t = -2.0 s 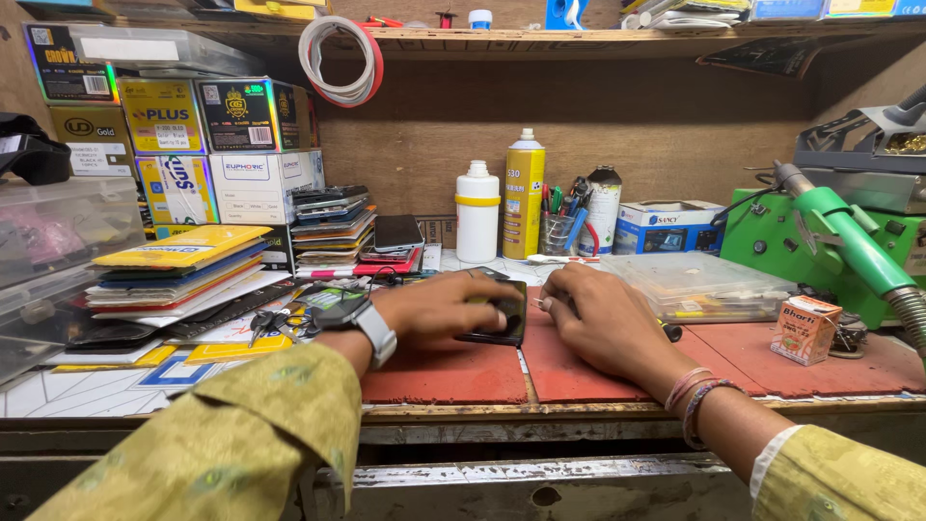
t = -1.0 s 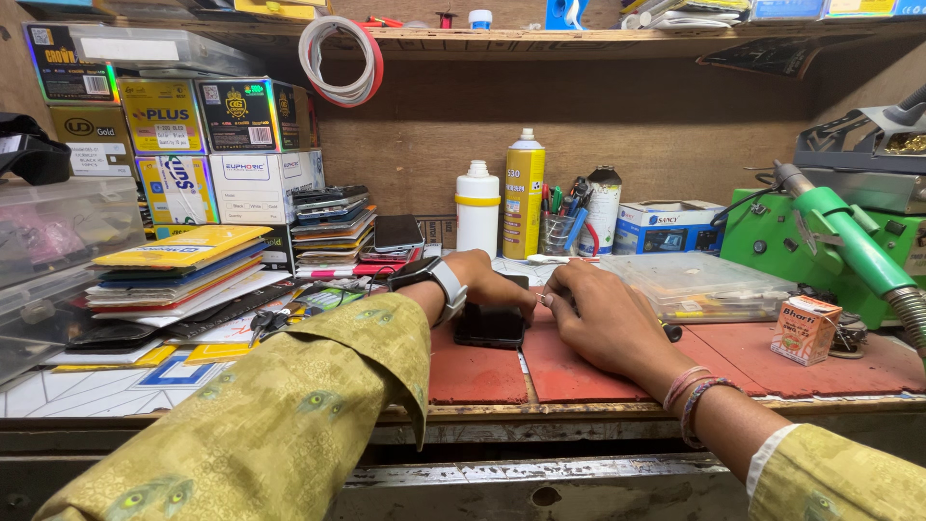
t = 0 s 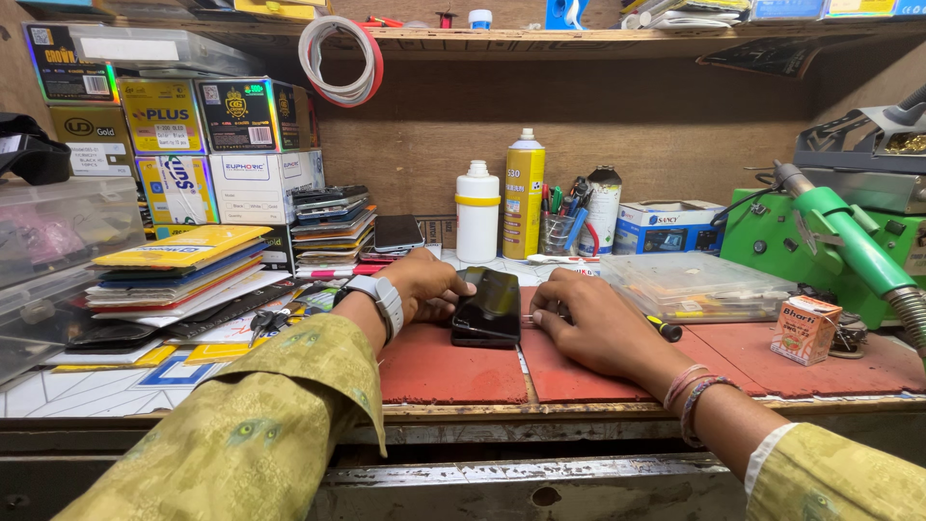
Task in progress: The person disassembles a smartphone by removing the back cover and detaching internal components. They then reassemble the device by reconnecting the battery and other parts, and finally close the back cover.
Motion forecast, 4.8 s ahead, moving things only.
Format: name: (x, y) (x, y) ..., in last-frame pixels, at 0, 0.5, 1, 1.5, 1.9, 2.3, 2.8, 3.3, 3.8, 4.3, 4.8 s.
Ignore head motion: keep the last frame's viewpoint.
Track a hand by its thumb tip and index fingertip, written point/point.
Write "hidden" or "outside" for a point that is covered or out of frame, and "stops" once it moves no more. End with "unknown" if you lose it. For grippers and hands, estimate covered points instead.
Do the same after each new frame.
black smartphone body: (488, 304) (487, 304) (488, 304) (490, 306) (491, 306) (493, 306) (492, 305) (490, 302) (471, 287) (465, 277) (473, 279)
black plastic phone midframe: (485, 337) (485, 337) (485, 337) (485, 337) (485, 337) (485, 337) (485, 337) (485, 337) (485, 337) (474, 322) (482, 317)
metal tweezers: (531, 316) (530, 314) (527, 319) (522, 328) (520, 331) (524, 321) (521, 325) (516, 328) (544, 317) (556, 320) (567, 324)
left hand: (467, 286)/(453, 279) (473, 286)/(464, 286) (472, 290)/(463, 284) (471, 289)/(458, 286) (477, 292)/(458, 291) (477, 294)/(468, 294) (478, 290)/(464, 290) (469, 287)/(462, 286) (447, 274)/(447, 286) (440, 265)/(444, 269) (439, 275)/(453, 276)
right hand: (537, 317)/(542, 313) (535, 314)/(543, 312) (532, 320)/(543, 314) (525, 331)/(533, 323) (522, 334)/(526, 326) (528, 324)/(530, 315) (525, 329)/(529, 321) (518, 331)/(522, 324) (552, 320)/(549, 316) (503, 340)/(498, 301) (518, 277)/(516, 272)

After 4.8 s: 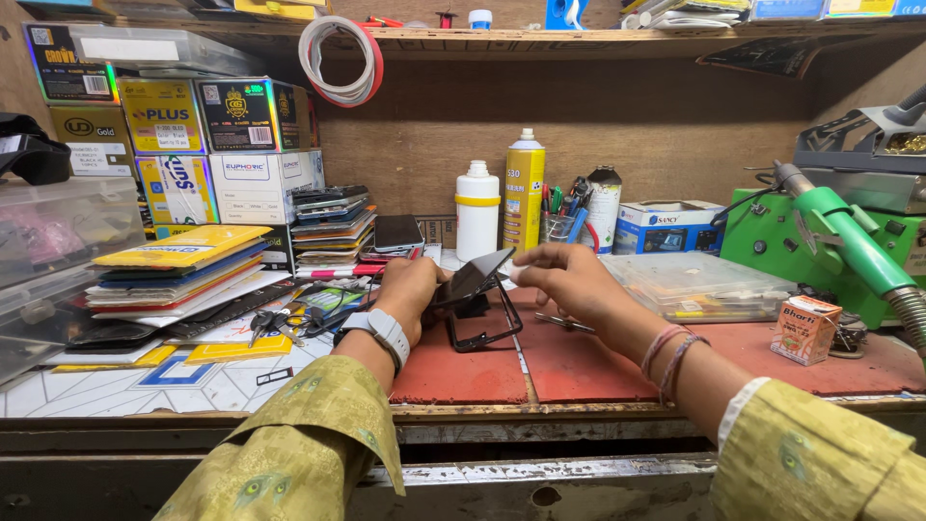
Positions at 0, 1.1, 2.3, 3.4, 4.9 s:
black smartphone body: (473, 278) (493, 288) (463, 276) (487, 308) (486, 324)
black plastic phone midframe: (482, 316) (483, 333) (469, 277) (491, 305) (492, 293)
metal tweezers: (567, 323) (567, 323) (567, 323) hidden (610, 320)
left hand: (439, 274)/(453, 276) (520, 319)/(462, 290) (441, 241)/(451, 271) (473, 342)/(448, 296) (474, 282)/(454, 312)
right hand: (518, 277)/(516, 271) (519, 308)/(499, 289) (512, 279)/(514, 255) (534, 346)/(522, 294) (585, 289)/(588, 285)

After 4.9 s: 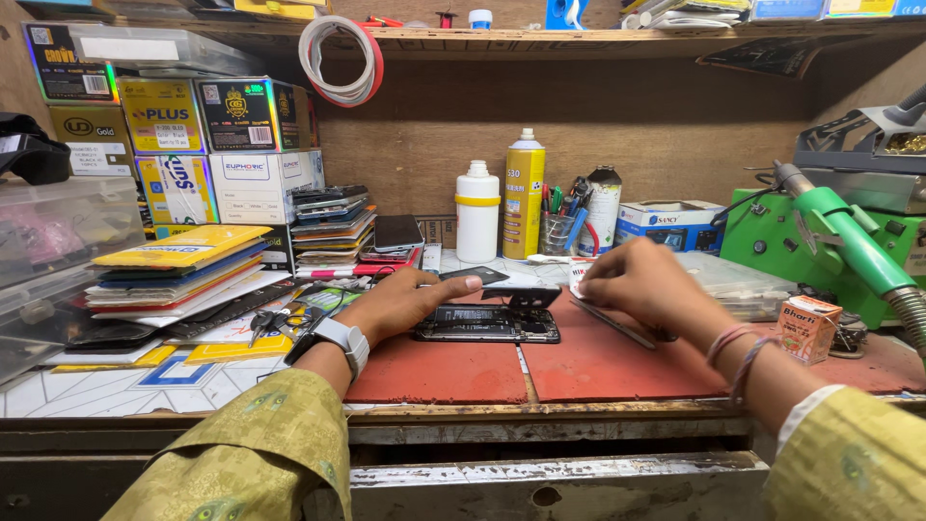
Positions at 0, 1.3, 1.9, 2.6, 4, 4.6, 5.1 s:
black plastic phone midframe: (492, 294) (490, 281) (489, 281) (490, 282) (492, 289) (492, 289) (485, 276)
metal tweezers: (611, 320) (579, 304) (553, 308) (550, 311) (541, 311) (535, 305) (568, 302)
left hand: (475, 283)/(455, 312) (470, 271)/(449, 312) (470, 270)/(447, 314) (475, 274)/(450, 318) (477, 320)/(446, 309) (477, 321)/(446, 304) (454, 283)/(438, 295)
right hand: (586, 289)/(588, 285) (591, 311)/(575, 294) (554, 314)/(545, 302) (549, 318)/(539, 307) (547, 321)/(541, 307) (547, 315)/(543, 307) (566, 309)/(573, 299)

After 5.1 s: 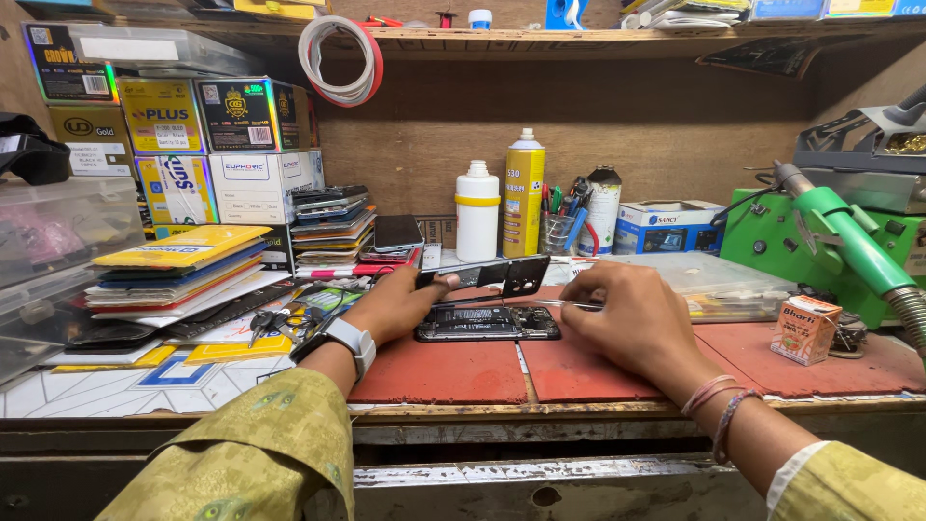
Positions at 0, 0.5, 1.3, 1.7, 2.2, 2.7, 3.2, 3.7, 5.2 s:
black plastic phone midframe: (485, 276) (453, 247) (476, 251) (502, 233) (524, 238) (535, 263) (542, 261) (538, 263) (524, 278)
metal tweezers: (567, 302) (573, 317) (593, 327) (593, 327) (593, 327) (593, 327) (593, 327) (593, 327) hidden
left hand: (454, 284)/(438, 295) (441, 252)/(447, 277) (452, 259)/(453, 283) (428, 238)/(437, 241) (428, 249)/(425, 235) (418, 247)/(425, 247) (464, 280)/(465, 274) (481, 340)/(484, 302) (475, 336)/(473, 286)
right hand: (566, 310)/(573, 299) (582, 305)/(584, 301) (558, 251)/(551, 250) (577, 251)/(572, 254) (585, 253)/(590, 243) (576, 242)/(584, 243) (561, 259)/(565, 263) (563, 274)/(567, 269) (526, 299)/(525, 269)

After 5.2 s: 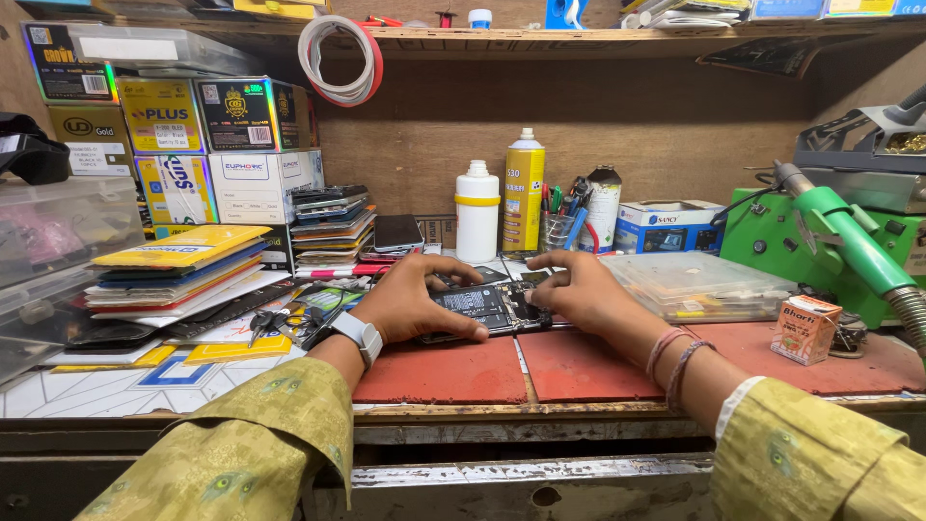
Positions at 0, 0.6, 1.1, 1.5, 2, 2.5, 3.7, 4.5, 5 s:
black smartphone body: (483, 310) (458, 276) (448, 291) (466, 279) (477, 276) stops
metal tweezers: hidden (570, 324) (547, 321) (530, 264) (530, 260) stops
left hand: (479, 337)/(477, 287) (441, 258)/(445, 259) (436, 277)/(431, 270) (468, 264)/(469, 240) (479, 266)/(478, 235) stops
right hand: (530, 300)/(529, 269) (563, 294)/(558, 290) (550, 321)/(557, 320) (526, 269)/(523, 265) (529, 265)/(533, 260) (522, 266)/(526, 264) (530, 264)/(528, 259) (525, 260)/(528, 250) (522, 259)/(526, 249)

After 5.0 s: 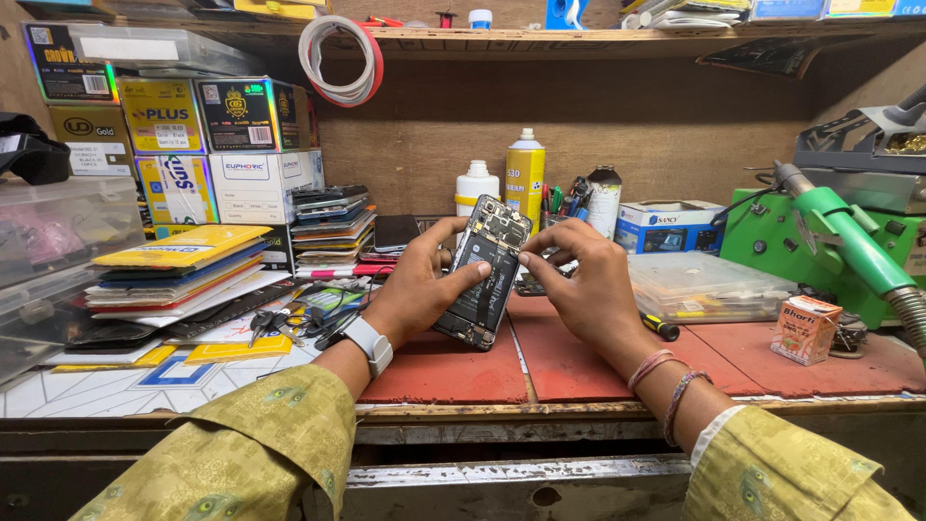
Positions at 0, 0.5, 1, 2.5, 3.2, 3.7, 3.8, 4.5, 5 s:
metal tweezers: (527, 255) (527, 255) (548, 258) (547, 321) stops
left hand: (487, 268)/(480, 226) (488, 268)/(482, 226) (476, 268)/(472, 228) (475, 266)/(470, 229) (474, 266)/(470, 226) (477, 262)/(464, 225) (479, 263)/(464, 227) (478, 263)/(465, 229) (480, 266)/(454, 201)
right hand: (524, 258)/(527, 248) (524, 258)/(526, 248) (546, 259)/(549, 257) (525, 273)/(522, 252) (520, 278)/(516, 253) (513, 278)/(506, 273) (512, 282)/(507, 279) stops

